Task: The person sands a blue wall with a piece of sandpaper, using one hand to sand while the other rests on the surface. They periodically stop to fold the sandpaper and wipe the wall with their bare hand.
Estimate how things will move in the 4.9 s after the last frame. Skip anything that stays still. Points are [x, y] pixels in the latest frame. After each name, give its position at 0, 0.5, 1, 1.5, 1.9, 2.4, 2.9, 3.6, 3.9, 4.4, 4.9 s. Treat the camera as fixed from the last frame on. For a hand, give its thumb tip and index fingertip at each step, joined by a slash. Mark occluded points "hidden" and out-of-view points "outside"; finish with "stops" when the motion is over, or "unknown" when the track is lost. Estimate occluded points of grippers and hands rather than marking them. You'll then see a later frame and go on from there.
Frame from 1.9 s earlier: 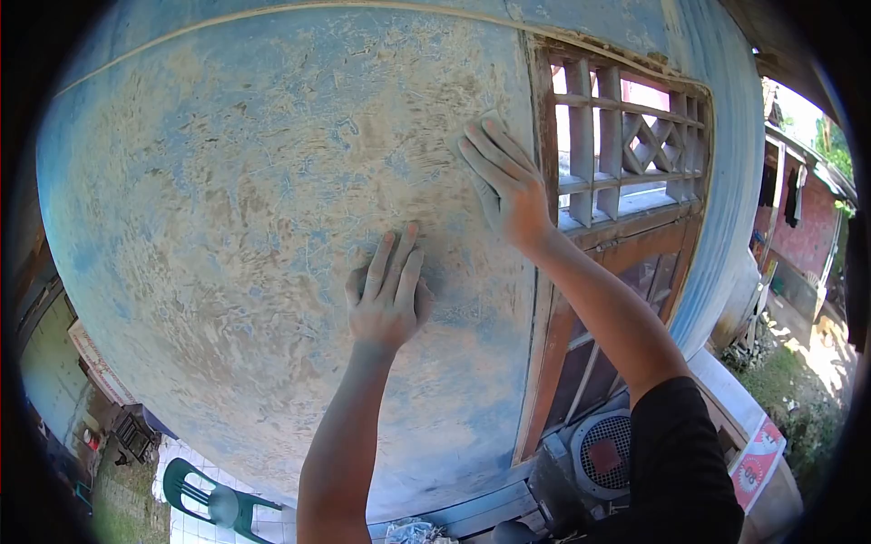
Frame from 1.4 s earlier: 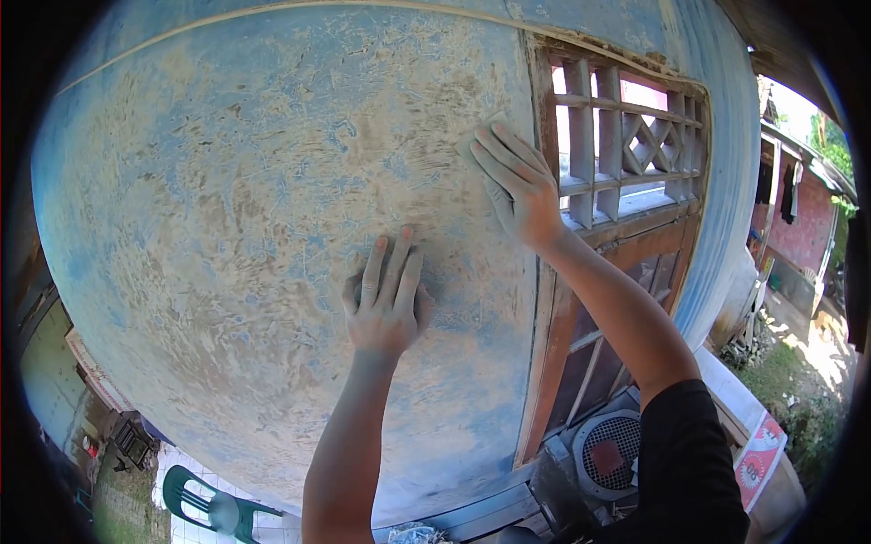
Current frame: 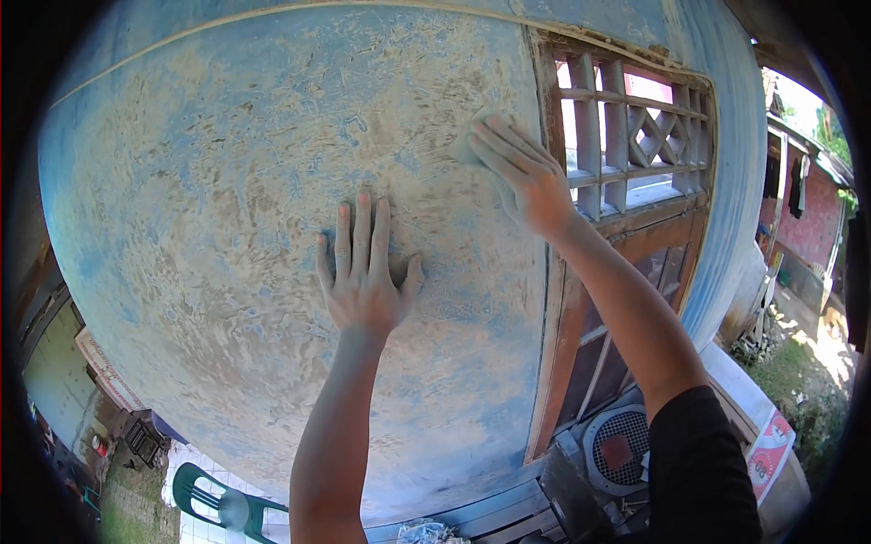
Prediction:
dusty grey folded sandpaper: [482, 141] [503, 111] [504, 120] [506, 127] [495, 210] [483, 214] [502, 186] [440, 205] [445, 222] [491, 240] [441, 249]
left hand: [410, 253]/[380, 203] [408, 255]/[382, 205] [404, 256]/[382, 207] [399, 261]/[386, 213] [398, 261]/[386, 214] [395, 261]/[387, 216] [393, 261]/[385, 219] [376, 277]/[382, 229] stops
right hand: [485, 179]/[462, 150] [503, 140]/[497, 105] [493, 155]/[485, 120] [509, 161]/[497, 123] [507, 238]/[479, 224] [491, 238]/[470, 213] [492, 218]/[480, 191] [448, 238]/[434, 210] [437, 238]/[426, 207] [487, 230]/[472, 216] [433, 271]/[414, 247]

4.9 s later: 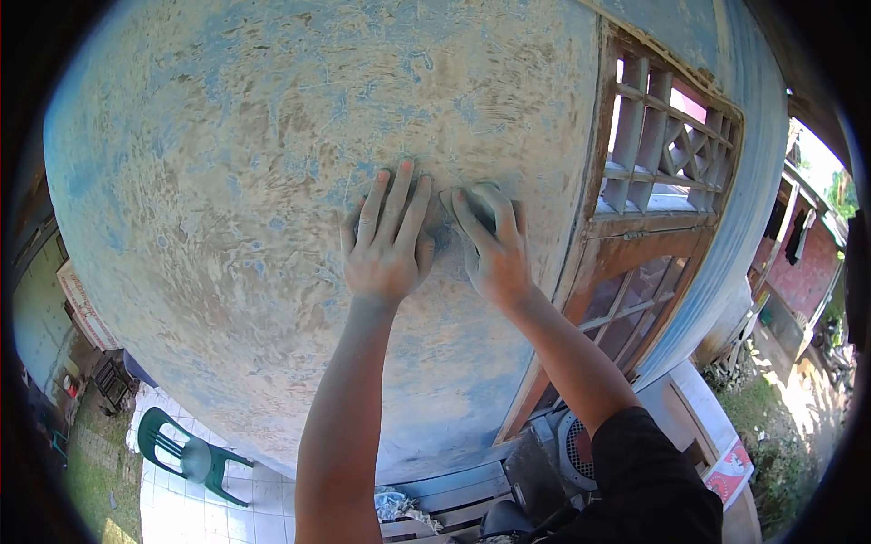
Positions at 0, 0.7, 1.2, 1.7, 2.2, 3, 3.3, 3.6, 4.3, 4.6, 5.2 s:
dusty grey folded sandpaper: [478, 208] [474, 191] [471, 178] [479, 195] [490, 222] [462, 181] [477, 227] [474, 203] [499, 229] [498, 204] [474, 233]
left hand: [408, 228]/[421, 178] [412, 227]/[422, 180] [416, 230]/[425, 184] [419, 229]/[417, 205] [421, 227]/[418, 211] [420, 231]/[417, 209] [418, 231]/[417, 211] [420, 231]/[417, 212] [416, 229]/[415, 212] [418, 231]/[416, 214] [414, 240]/[407, 223]
right hand: [464, 229]/[452, 200] [449, 214]/[446, 185] [457, 205]/[443, 179] [483, 223]/[452, 205] [495, 238]/[470, 221] [466, 210]/[441, 184] [482, 238]/[462, 216] [472, 226]/[455, 197] [488, 241]/[477, 214] [481, 225]/[476, 199] [470, 244]/[463, 225]

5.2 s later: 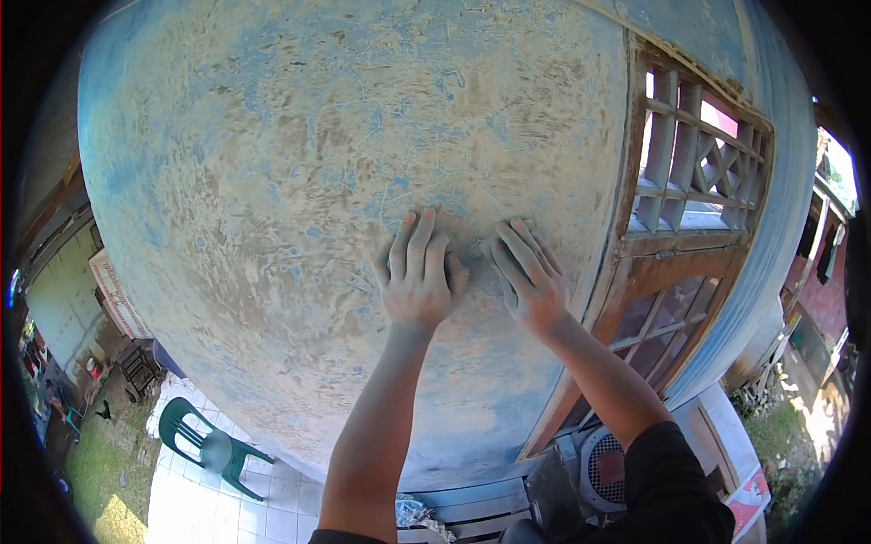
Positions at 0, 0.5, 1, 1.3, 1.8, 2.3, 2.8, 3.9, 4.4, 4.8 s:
dusty grey folded sandpaper: [506, 249] [523, 240] [477, 216] [511, 254] [447, 253] [453, 222] [439, 220] [440, 210] [469, 234] [449, 214]
left hand: [448, 254]/[441, 237] [425, 234]/[396, 214] [436, 246]/[411, 224] [505, 289]/[486, 263] [456, 257]/[454, 244] [463, 237]/[463, 204] [453, 233]/[450, 199] [437, 230]/[450, 192] [469, 252]/[479, 217] [450, 233]/[460, 199]
right hand: [502, 259]/[496, 241] [514, 262]/[503, 245] [475, 236]/[466, 213] [520, 220]/[503, 225] [527, 211]/[529, 200] [487, 84]/[496, 82] [483, 101]/[482, 69] [487, 148]/[480, 121] [494, 166]/[487, 137] [494, 172]/[488, 146]

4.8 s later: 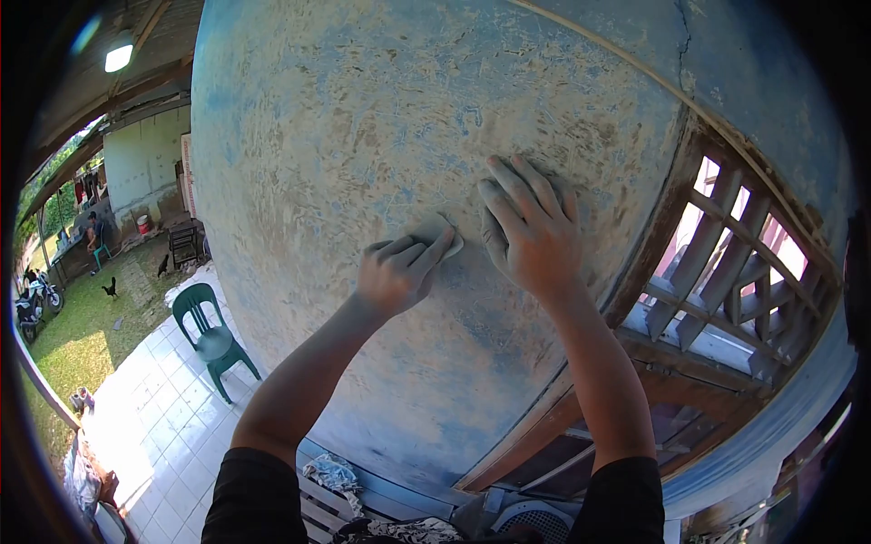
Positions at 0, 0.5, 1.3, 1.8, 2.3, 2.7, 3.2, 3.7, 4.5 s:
dusty grey folded sandpaper: [437, 235] [444, 254] [405, 210] [447, 244] [430, 231] [437, 243] [449, 219] [445, 210] [440, 216]
left hand: [433, 251]/[449, 225] [442, 269]/[461, 242] [402, 231]/[416, 197] [435, 260]/[461, 231] [418, 247]/[438, 216] [430, 260]/[452, 227] [446, 239]/[460, 207] [455, 223]/[458, 196] [452, 224]/[447, 200]
right hand: [486, 213]/[488, 187] [490, 211]/[490, 190] [492, 207]/[489, 190] [493, 222]/[487, 197] [520, 237]/[512, 203] [518, 235]/[514, 204] [523, 226]/[521, 202] [534, 220]/[531, 201] [538, 238]/[540, 211]

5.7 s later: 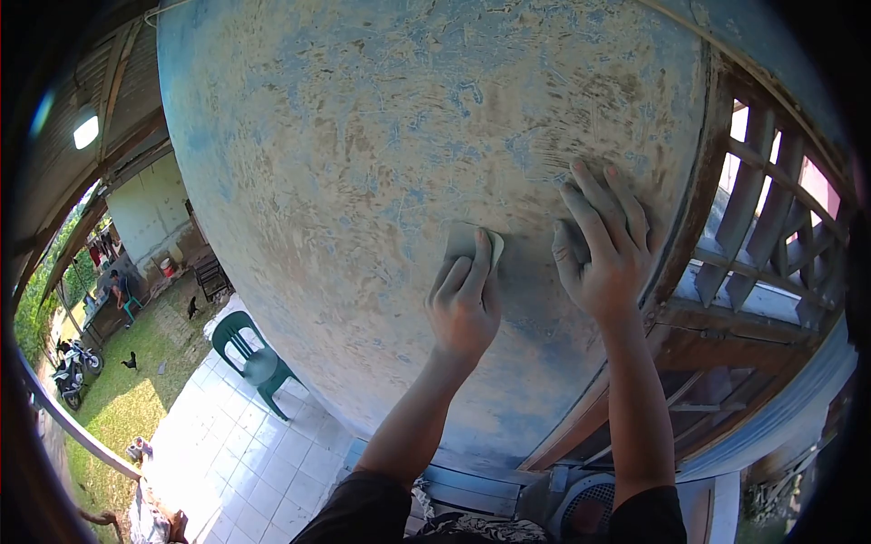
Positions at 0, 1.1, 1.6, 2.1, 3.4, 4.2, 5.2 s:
dusty grey folded sandpaper: [474, 246] [475, 242] [467, 260] [438, 218] [471, 232] [457, 198] [479, 251]
left hand: [481, 254]/[477, 223] [481, 250]/[478, 218] [479, 262]/[481, 238] [448, 227]/[445, 195] [476, 234]/[474, 203] [463, 213]/[460, 178] [487, 257]/[484, 224]
right hand: [569, 223]/[566, 194] [568, 224]/[565, 201] [567, 226]/[566, 205] [565, 228]/[566, 208] [552, 224]/[558, 208] [554, 232]/[557, 214] [557, 232]/[561, 224]

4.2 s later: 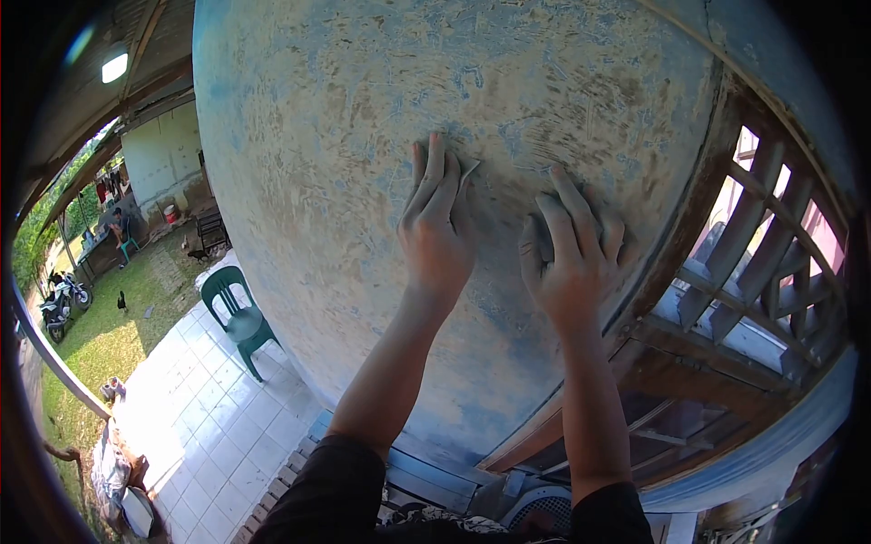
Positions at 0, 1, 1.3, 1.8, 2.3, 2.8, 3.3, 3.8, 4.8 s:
dusty grey folded sandpaper: [446, 175] [460, 230] [465, 292] [458, 323] [464, 318] [500, 284] [505, 303] [505, 314] [513, 275]
left hand: [450, 191]/[452, 156] [468, 238]/[470, 205] [473, 304]/[479, 281] [446, 307]/[458, 298] [426, 301]/[419, 266] [443, 314]/[423, 260] [442, 313]/[413, 257] [442, 314]/[419, 261] [418, 290]/[397, 229]
right hand: [536, 223]/[542, 205] [539, 223]/[544, 216] [521, 258]/[529, 252] [485, 325]/[484, 302] [459, 313]/[468, 291] [483, 281]/[488, 253] [491, 285]/[501, 268] [490, 298]/[499, 278] [489, 267]/[494, 243]

